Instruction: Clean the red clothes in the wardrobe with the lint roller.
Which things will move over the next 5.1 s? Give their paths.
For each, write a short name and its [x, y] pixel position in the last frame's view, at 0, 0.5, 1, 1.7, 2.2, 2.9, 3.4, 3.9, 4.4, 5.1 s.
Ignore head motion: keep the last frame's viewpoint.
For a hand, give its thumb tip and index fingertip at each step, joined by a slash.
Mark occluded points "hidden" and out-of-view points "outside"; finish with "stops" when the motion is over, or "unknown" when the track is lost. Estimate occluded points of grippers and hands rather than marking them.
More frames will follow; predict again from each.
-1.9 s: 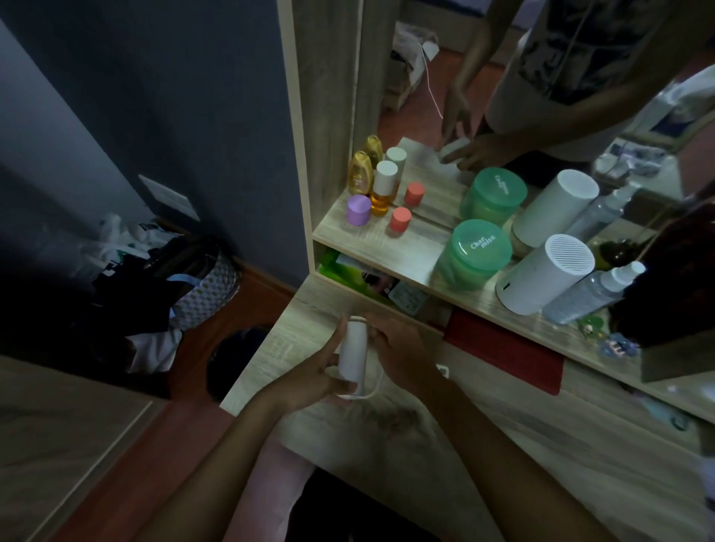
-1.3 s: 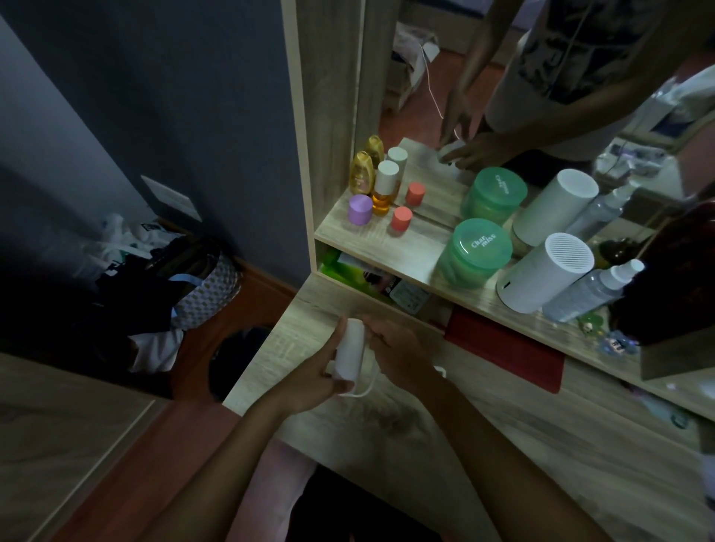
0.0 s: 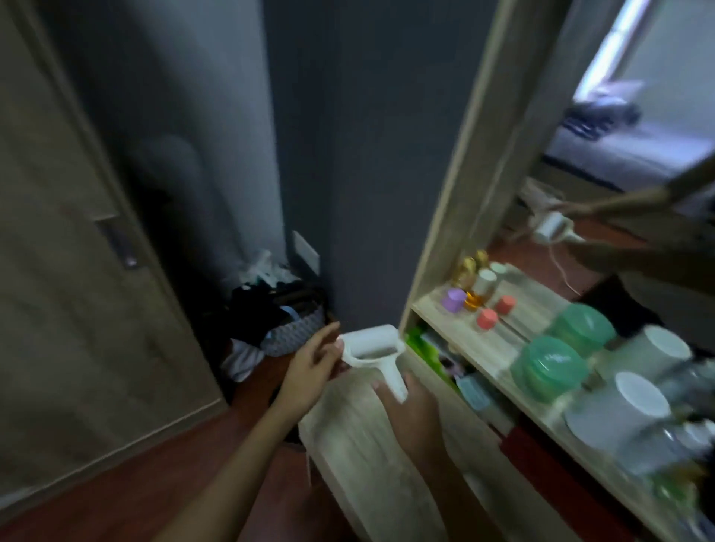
white lint roller: [374, 352] [193, 312] [74, 200] outside outside outside outside outside outside outside
wooden sliding wardrobe door: [67, 268] [67, 268] [67, 268] [67, 268] outside outside outside outside outside hidden
left hand: [339, 339]/[341, 327] [57, 359]/[60, 337] outside outside outside outside outside outside outside outside
right hand: [376, 382]/[384, 388] [199, 345]/[217, 360] [80, 237]/[98, 248] outside/[16, 102] outside/[3, 68] outside outside outside outside outside

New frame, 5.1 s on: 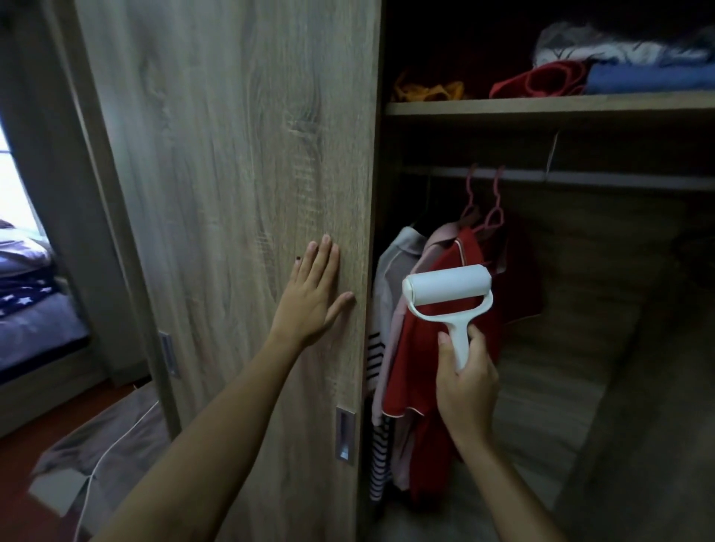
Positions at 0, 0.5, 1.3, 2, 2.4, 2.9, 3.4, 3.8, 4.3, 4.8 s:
white lint roller: [450, 302] [437, 300] [540, 341] [583, 354] [551, 342] [493, 314] [448, 312] [440, 373] [467, 298] [455, 363]
wooden sliding wardrobe door: [235, 268] [219, 269] [257, 270] stops
red polo shirt on a pink hanger: [436, 346] [436, 346] [436, 346] [480, 348] [466, 345] [458, 346] [465, 337] [463, 330] [452, 333] [452, 324]
left hand: [348, 291]/[331, 248] [332, 286]/[307, 242] [455, 292]/[460, 274] [451, 299]/[435, 298] [426, 347]/[424, 340] [414, 342]/[414, 353] [419, 355]/[417, 350] [411, 352]/[408, 348] [404, 352]/[394, 373] [405, 352]/[400, 351]
right hand: [444, 336]/[452, 325] [431, 335]/[440, 325] [535, 375]/[534, 369] [590, 399]/[593, 383] [559, 377]/[554, 365] [505, 339]/[502, 340] [457, 336]/[462, 336] [450, 391]/[456, 391] [469, 325]/[472, 329] [461, 387]/[465, 392]

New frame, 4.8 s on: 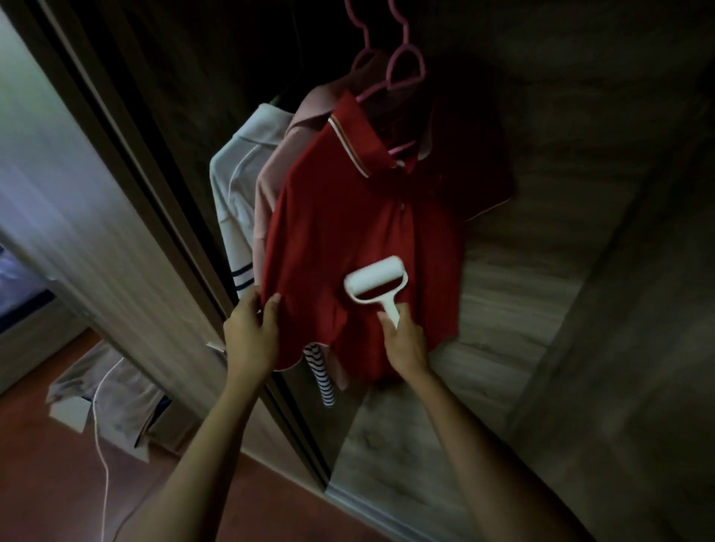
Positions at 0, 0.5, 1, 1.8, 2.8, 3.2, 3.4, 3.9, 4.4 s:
white lint roller: [378, 285] [387, 260] [419, 189] [435, 178] [424, 191] [431, 235] [463, 154] [412, 287] [357, 268]
left hand: [275, 291]/[277, 289] [282, 296]/[281, 302] [295, 306]/[299, 301] [308, 279]/[311, 283] [308, 278]/[303, 290] [313, 277]/[311, 285] [319, 283]/[306, 283] [286, 311]/[288, 295] [269, 316]/[270, 299]
right hand: [382, 313]/[390, 317] [390, 287]/[398, 292] [426, 222]/[423, 239] [437, 219]/[446, 213] [435, 217]/[437, 211] [443, 263]/[444, 256] [467, 189]/[469, 183] [419, 314]/[419, 306] [379, 299]/[374, 302]

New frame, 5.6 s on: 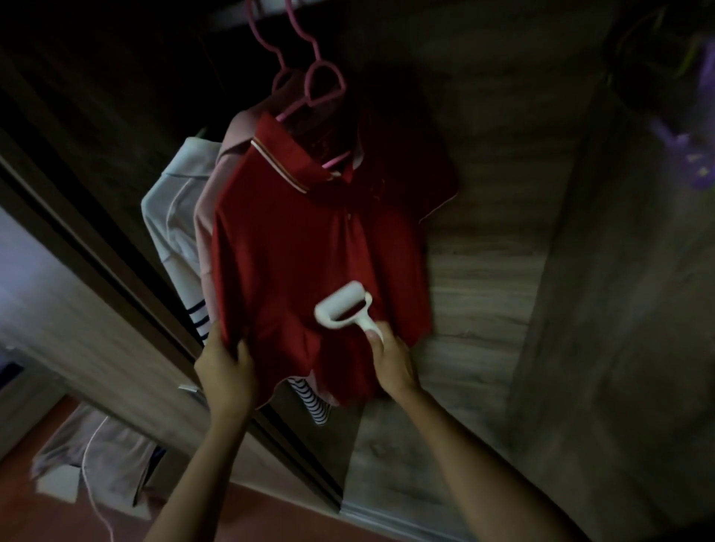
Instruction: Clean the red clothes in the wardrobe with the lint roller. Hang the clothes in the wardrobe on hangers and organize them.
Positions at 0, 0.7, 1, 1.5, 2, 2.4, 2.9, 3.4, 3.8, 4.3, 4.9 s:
white lint roller: [346, 310] [364, 324] [386, 210] [388, 230] [382, 243] [396, 246] [415, 309] [389, 466] hidden hidden hidden
red polo shirt on a pink hanger: [322, 259] [321, 256] [315, 261] [319, 266] [329, 272] [325, 272] [324, 291] stops
left hand: [235, 337]/[234, 325] [241, 338]/[243, 329] [248, 336]/[245, 325] [252, 337]/[249, 327] [263, 338]/[256, 319] [269, 325]/[258, 315] [313, 343]/[300, 301] [332, 409]/[333, 367] outside unknown
right hand: [371, 331]/[370, 330] [386, 341]/[385, 342] [405, 239]/[399, 242] [409, 254]/[404, 263] [400, 253]/[402, 264] [420, 269]/[419, 280] [431, 342]/[442, 344] [428, 472]/[445, 457] outside unknown

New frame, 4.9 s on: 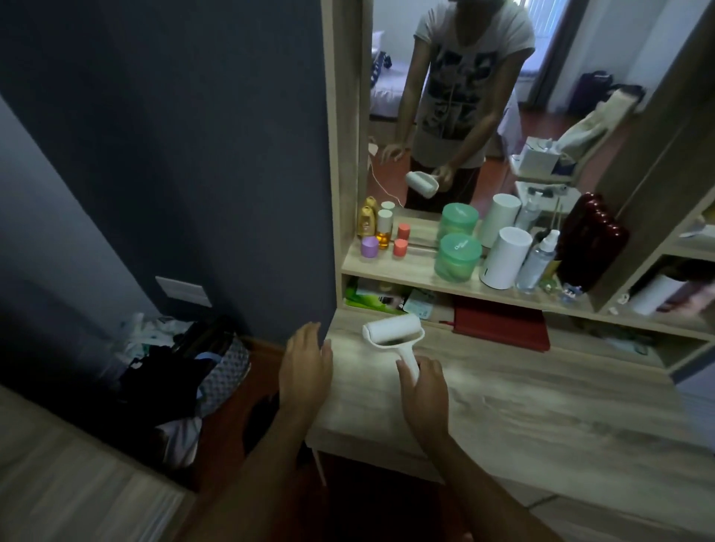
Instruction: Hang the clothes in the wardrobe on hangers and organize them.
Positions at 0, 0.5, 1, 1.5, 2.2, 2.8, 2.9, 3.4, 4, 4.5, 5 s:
white lint roller: [395, 338] [409, 354] [409, 351] [411, 350] hidden hidden hidden hidden hidden hidden hidden
left hand: [326, 339]/[315, 323] [362, 371]/[352, 353] [360, 352]/[342, 333] [299, 323]/[284, 305] unknown
right hand: [403, 361]/[407, 366] [414, 374]/[420, 380] [410, 373]/[422, 374] [348, 315]/[358, 302] unknown

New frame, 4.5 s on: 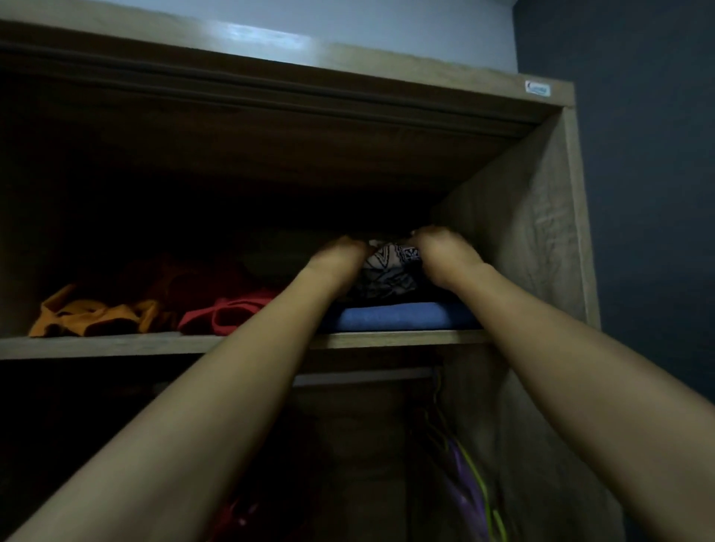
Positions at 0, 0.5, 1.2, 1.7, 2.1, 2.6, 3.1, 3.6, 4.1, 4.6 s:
black-and-white patterned garment: [391, 266] [406, 285] [394, 285] [397, 288] [385, 285] [388, 282] [392, 281] [395, 286] stops
folded red garment: [229, 314] [229, 314] [229, 314] [229, 314] [229, 314] [229, 314] [229, 314] [202, 315] [208, 288] [222, 282]
left hand: [375, 259]/[370, 259] [377, 261]/[370, 282] [363, 285]/[354, 289] [203, 277]/[213, 271] [154, 279]/[170, 273] [216, 250]/[225, 244] [248, 259]/[253, 249] [169, 275]/[204, 259] [186, 314]/[200, 251] [215, 294]/[217, 271]
right hand: [422, 258]/[411, 244] [402, 246]/[407, 260] [406, 283]/[407, 283] [362, 292]/[370, 271] [361, 287]/[385, 271] [408, 268]/[413, 255] [392, 267]/[420, 246] [213, 327]/[229, 296] [249, 289]/[253, 283] [234, 283]/[239, 255]

